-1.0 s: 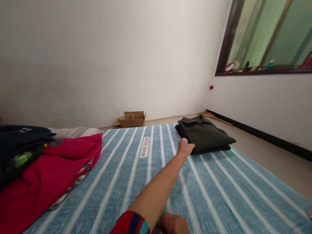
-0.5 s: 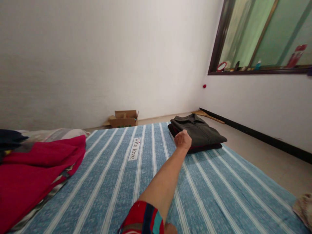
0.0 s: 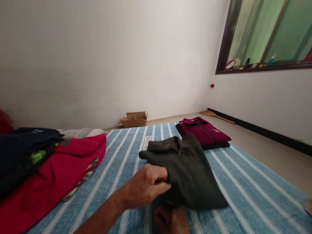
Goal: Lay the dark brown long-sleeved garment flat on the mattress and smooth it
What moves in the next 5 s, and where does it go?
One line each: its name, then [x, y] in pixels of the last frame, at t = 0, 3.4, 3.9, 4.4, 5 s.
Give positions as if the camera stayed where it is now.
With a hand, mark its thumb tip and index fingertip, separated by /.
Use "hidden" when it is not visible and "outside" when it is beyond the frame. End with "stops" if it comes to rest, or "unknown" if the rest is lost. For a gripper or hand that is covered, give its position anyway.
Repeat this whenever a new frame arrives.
dark green garment: [186, 172] [187, 198] [105, 190] outside outside
left hand: [167, 188]/[159, 193] outside/[138, 217] unknown

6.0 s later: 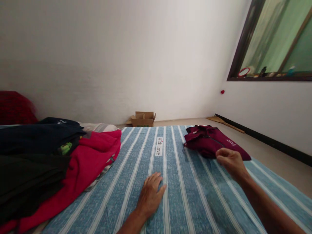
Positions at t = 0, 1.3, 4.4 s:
maroon zip top: [214, 142] hidden outside
left hand: [163, 185]/[164, 179] [171, 199]/[174, 191] unknown
right hand: [218, 160]/[216, 162] outside [185, 193]/[183, 196]

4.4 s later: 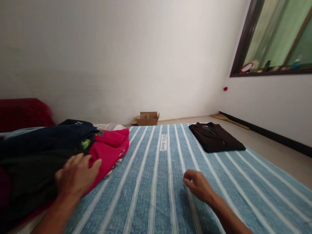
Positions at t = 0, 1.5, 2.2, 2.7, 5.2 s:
dark brown long-sleeved garment: [216, 137] [185, 156] [170, 179] [168, 195] [182, 179]
right hand: [186, 180]/[185, 182] [202, 175]/[207, 181] [196, 204]/[196, 210] outside [184, 159]/[185, 146]

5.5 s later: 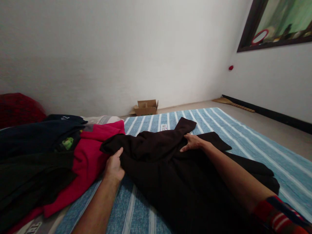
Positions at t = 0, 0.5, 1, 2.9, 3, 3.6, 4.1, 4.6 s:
dark brown long-sleeved garment: [185, 172] [185, 164] [207, 153] [196, 164] [198, 165] [197, 168] [197, 169] [194, 168]

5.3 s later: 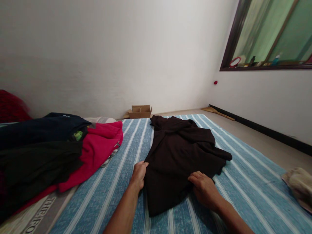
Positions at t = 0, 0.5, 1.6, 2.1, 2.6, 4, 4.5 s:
dark brown long-sleeved garment: [180, 156] [168, 157] [173, 145] [174, 143] [162, 145] [163, 155] [162, 152]
left hand: [150, 166]/[151, 162] [129, 155]/[129, 155] [183, 129]/[184, 124] [171, 115]/[172, 116] [119, 122]/[115, 123] [139, 145]/[139, 143] [137, 143]/[135, 142]
right hand: [196, 186]/[188, 185] [164, 193]/[162, 195] [178, 155]/[174, 156] [177, 156]/[174, 157] [177, 154]/[175, 157] [178, 152]/[177, 155] [178, 151]/[177, 154]

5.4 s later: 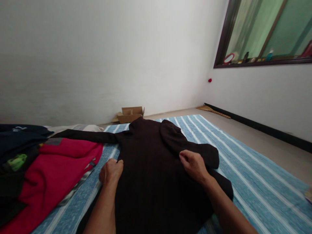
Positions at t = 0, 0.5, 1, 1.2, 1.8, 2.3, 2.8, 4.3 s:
dark brown long-sleeved garment: [151, 172] [157, 170] [157, 169] [157, 169] [158, 175] [159, 179] [153, 179] [151, 177]
left hand: [121, 159]/[119, 162] [122, 159]/[119, 160] [123, 158]/[118, 157] [123, 158]/[118, 157] [124, 159]/[118, 156] [141, 172]/[140, 166] outside/[187, 229] [177, 227]/outside

